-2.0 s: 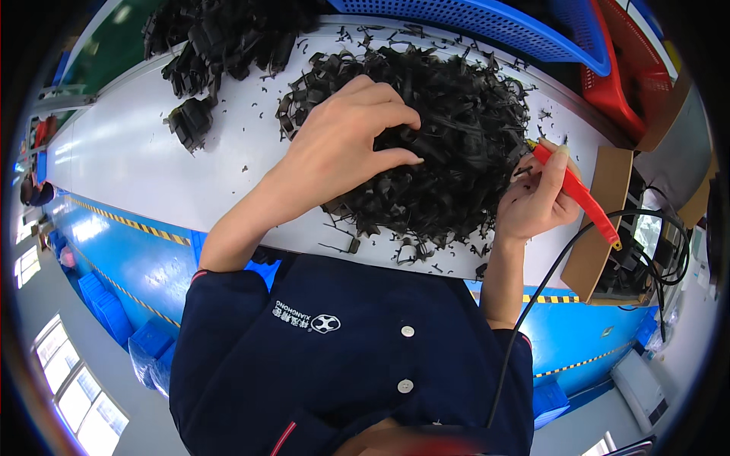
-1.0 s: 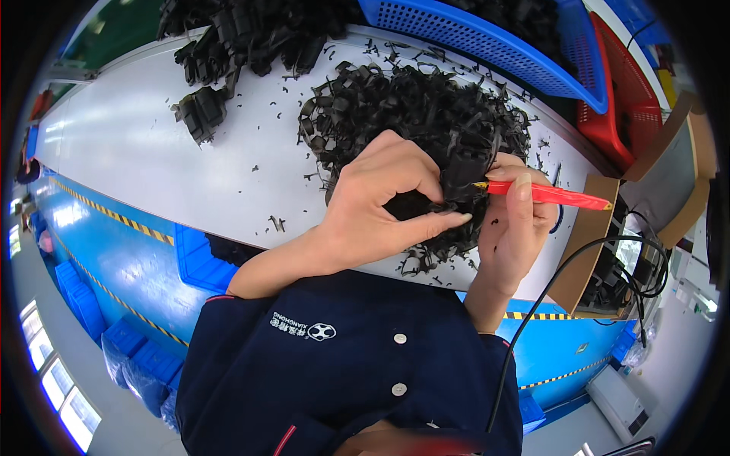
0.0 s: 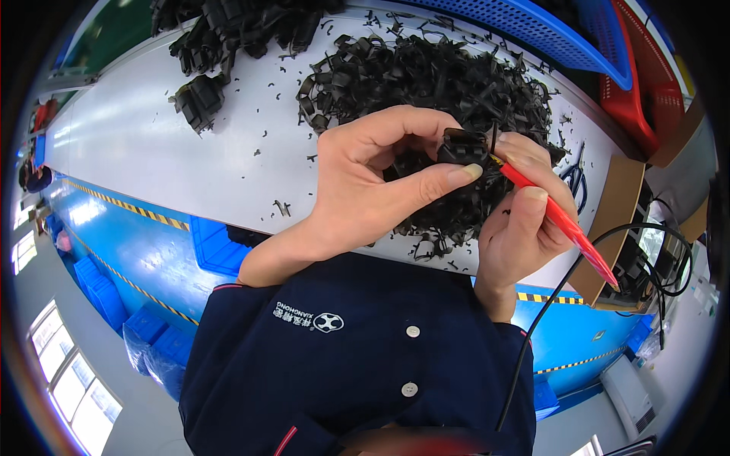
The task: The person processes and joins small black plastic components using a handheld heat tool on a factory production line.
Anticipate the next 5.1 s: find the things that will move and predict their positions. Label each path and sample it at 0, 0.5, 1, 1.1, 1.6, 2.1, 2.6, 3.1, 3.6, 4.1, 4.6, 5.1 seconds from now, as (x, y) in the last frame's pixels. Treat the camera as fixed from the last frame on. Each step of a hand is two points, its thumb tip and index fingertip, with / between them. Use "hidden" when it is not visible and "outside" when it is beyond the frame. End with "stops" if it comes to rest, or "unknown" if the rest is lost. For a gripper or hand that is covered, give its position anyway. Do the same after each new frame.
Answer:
red handheld tool: (557, 213) (528, 233) (603, 195) (593, 172) (576, 205) (562, 239) (571, 205) (581, 218) (571, 246) (575, 229) (571, 232) (567, 225)
black plastic component: (465, 149) (460, 151) (460, 234) (458, 206) (446, 206) (434, 191) (457, 188) (437, 113) (470, 175) (469, 176) (465, 168) (468, 181)
left hand: (457, 175)/(459, 131) (457, 167)/(456, 142) (468, 249)/(458, 224) (470, 232)/(449, 203) (477, 245)/(449, 191) (462, 207)/(442, 186) (471, 196)/(470, 169) (425, 103)/(427, 56) (447, 187)/(435, 137) (452, 190)/(436, 147) (453, 178)/(436, 146) (450, 180)/(433, 167)
right hand: (515, 192)/(512, 157) (485, 165)/(505, 146) (556, 123)/(561, 118) (537, 122)/(541, 119) (580, 198)/(529, 198) (523, 212)/(504, 190) (534, 152)/(531, 132) (578, 203)/(539, 183) (565, 250)/(525, 204) (572, 220)/(533, 196) (557, 209)/(530, 184) (528, 158)/(521, 141)

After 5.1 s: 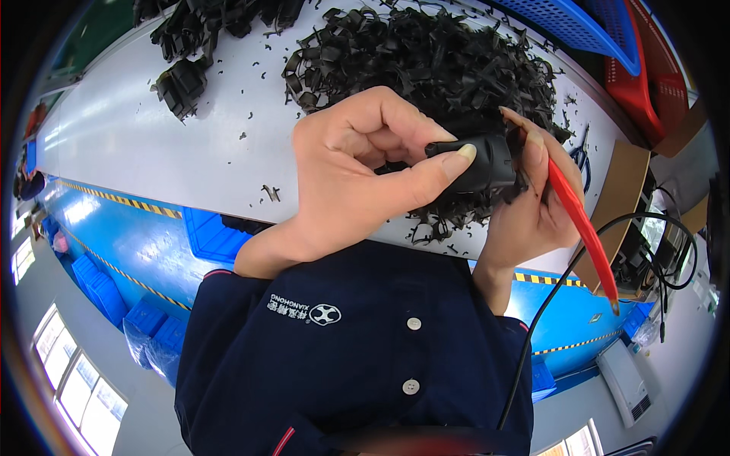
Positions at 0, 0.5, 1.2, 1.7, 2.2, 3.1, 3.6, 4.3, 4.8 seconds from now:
red handheld tool: (578, 212) (606, 181) (579, 205) (548, 235) (576, 180) (595, 186) (585, 154) (609, 174) (604, 149)
black plastic component: (473, 161) (467, 160) (476, 158) (472, 166) (480, 147) (474, 164) (476, 140) hidden hidden
pile of black plastic scraps: (431, 97) (431, 97) (431, 97) (431, 97) (431, 97) (431, 97) (431, 97) (431, 97) (445, 109)
left hand: (453, 160)/(434, 145) (442, 167)/(453, 131) (454, 180)/(470, 132) (443, 177)/(467, 147) (447, 170)/(468, 149) (445, 185)/(467, 156) (447, 166)/(458, 111) (570, 40)/(568, 13) outside
right hand: (538, 138)/(529, 119) (567, 123)/(557, 110) (575, 189)/(531, 169) (519, 150)/(522, 135) (574, 163)/(530, 156) (572, 149)/(551, 133) (532, 101)/(539, 96) (597, 133)/(579, 120) (598, 134)/(566, 123)

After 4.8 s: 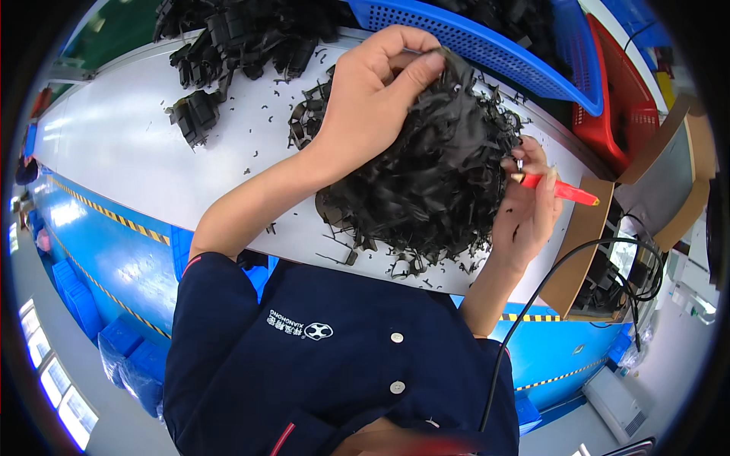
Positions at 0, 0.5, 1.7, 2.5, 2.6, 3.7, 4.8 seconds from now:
red handheld tool: (557, 188) (530, 147) (545, 209) (529, 240) (529, 241) (558, 179) (536, 212)
black plastic component: hidden hidden (455, 152) (439, 182) (440, 185) (335, 129) (413, 192)
pile of black plastic scraps: (420, 165) (408, 155) (404, 142) stops
left hand: (436, 65)/(440, 57) (459, 44)/(473, 31) (461, 184)/(464, 133) (448, 196)/(444, 178) (450, 203)/(446, 185) (375, 166)/(344, 99) (425, 221)/(422, 185)
right hand: (552, 176)/(524, 169) (507, 137)/(489, 137) (538, 203)/(500, 174) (500, 166)/(514, 154) (501, 163)/(516, 151) (521, 137)/(524, 136) (486, 194)/(471, 182)

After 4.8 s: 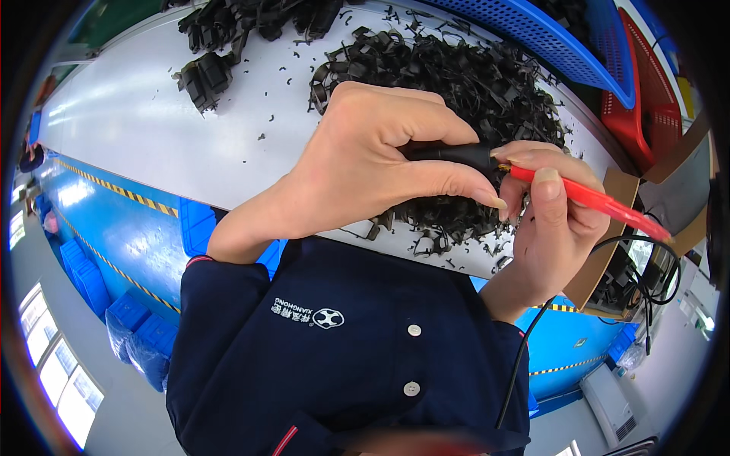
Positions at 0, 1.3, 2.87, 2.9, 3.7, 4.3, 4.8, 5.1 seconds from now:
red handheld tool: (589, 197) (586, 205) (572, 187) (572, 187) (575, 192) (557, 180) (599, 197) (605, 184)
black plastic component: (454, 162) (494, 150) (483, 153) (483, 153) (476, 169) (487, 118) hidden hidden
left hand: (466, 195)/(465, 155) (480, 181)/(476, 119) (453, 164)/(466, 133) (453, 164)/(465, 133) (449, 182)/(458, 139) (471, 133)/(476, 100) (600, 31)/(611, 1) (480, 142)/(503, 96)
right hand: (538, 171)/(522, 157) (583, 194)/(546, 171) (567, 170)/(527, 161) (567, 169)/(528, 161) (535, 144)/(534, 137) (517, 131)/(525, 129) (579, 147)/(581, 144) (589, 146)/(579, 138)

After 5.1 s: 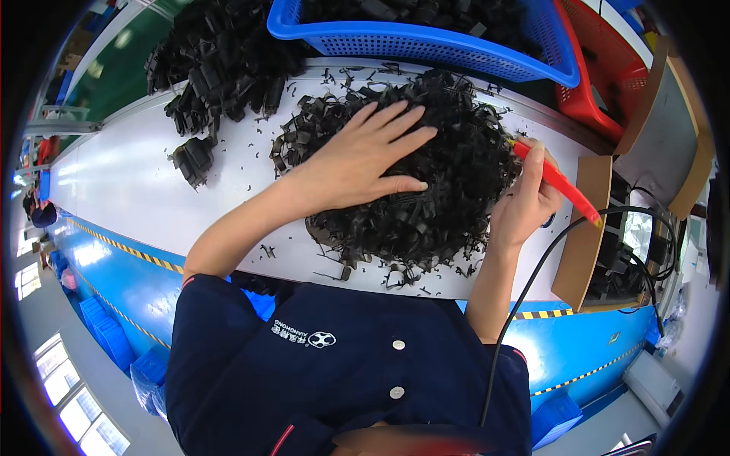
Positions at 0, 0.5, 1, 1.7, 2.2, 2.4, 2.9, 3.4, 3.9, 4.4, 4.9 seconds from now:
red handheld tool: (558, 179) (513, 146) (529, 177) (529, 190) (586, 151) (574, 150) (570, 147) (560, 155) (516, 175) (511, 194) (495, 219)
cluster of joined black plastic components: (193, 160) (193, 160) (195, 159) (366, 124) (492, 112) (508, 118) (513, 116) (489, 110) hidden hidden hidden
black plastic component: hidden hidden hidden hidden (474, 178) (471, 178) (463, 178) (400, 123) (429, 136) (431, 140) (421, 167)
left hand: (421, 176)/(433, 126) (413, 182)/(423, 134) (195, 161)/(180, 147) (337, 68)/(411, 134) (399, 203)/(437, 177) (402, 160)/(422, 138) (446, 188)/(466, 139) (409, 144)/(409, 106) (423, 152)/(423, 108) (425, 160)/(423, 118) (430, 180)/(432, 162)
right hand: (529, 147)/(519, 141) (491, 131)/(480, 122) (508, 144)/(496, 136) (507, 179)/(461, 177) (567, 124)/(549, 117) (567, 129)/(549, 124) (583, 141)/(557, 120) (550, 135)/(530, 127) (506, 171)/(477, 137) (467, 167)/(466, 144) (458, 150)/(480, 138)

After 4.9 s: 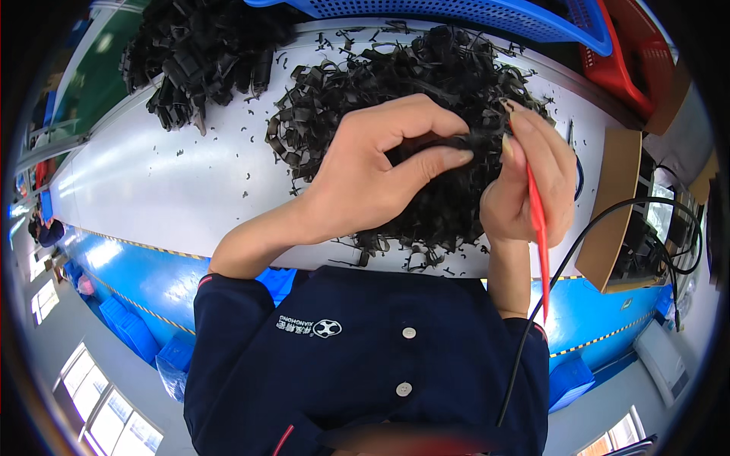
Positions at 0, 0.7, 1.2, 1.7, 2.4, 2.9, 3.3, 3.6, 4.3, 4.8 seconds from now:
red handheld tool: (537, 217) (538, 125) (544, 123) (533, 154) (550, 198) (580, 163) (566, 183) (573, 189) (574, 189) (526, 142)
black plastic component: (445, 146) (393, 209) (390, 153) hidden hidden (416, 120) (430, 124) (452, 140) (471, 143) (440, 142)
left hand: (456, 162)/(458, 139) (453, 209)/(466, 105) (438, 261)/(421, 34) (447, 214)/(477, 90) (443, 209)/(453, 114) (434, 154)/(432, 108) (442, 114)/(439, 84) (441, 168)/(452, 119) (440, 167)/(459, 151) (413, 157)/(423, 121)
right hand: (492, 128)/(521, 116) (487, 91)/(495, 92) (488, 107)/(481, 108) (519, 138)/(473, 136) (488, 136)/(498, 123) (573, 139)/(530, 112) (564, 175)/(515, 151) (575, 180)/(520, 161) (552, 163)/(527, 146) (457, 129)/(462, 126)

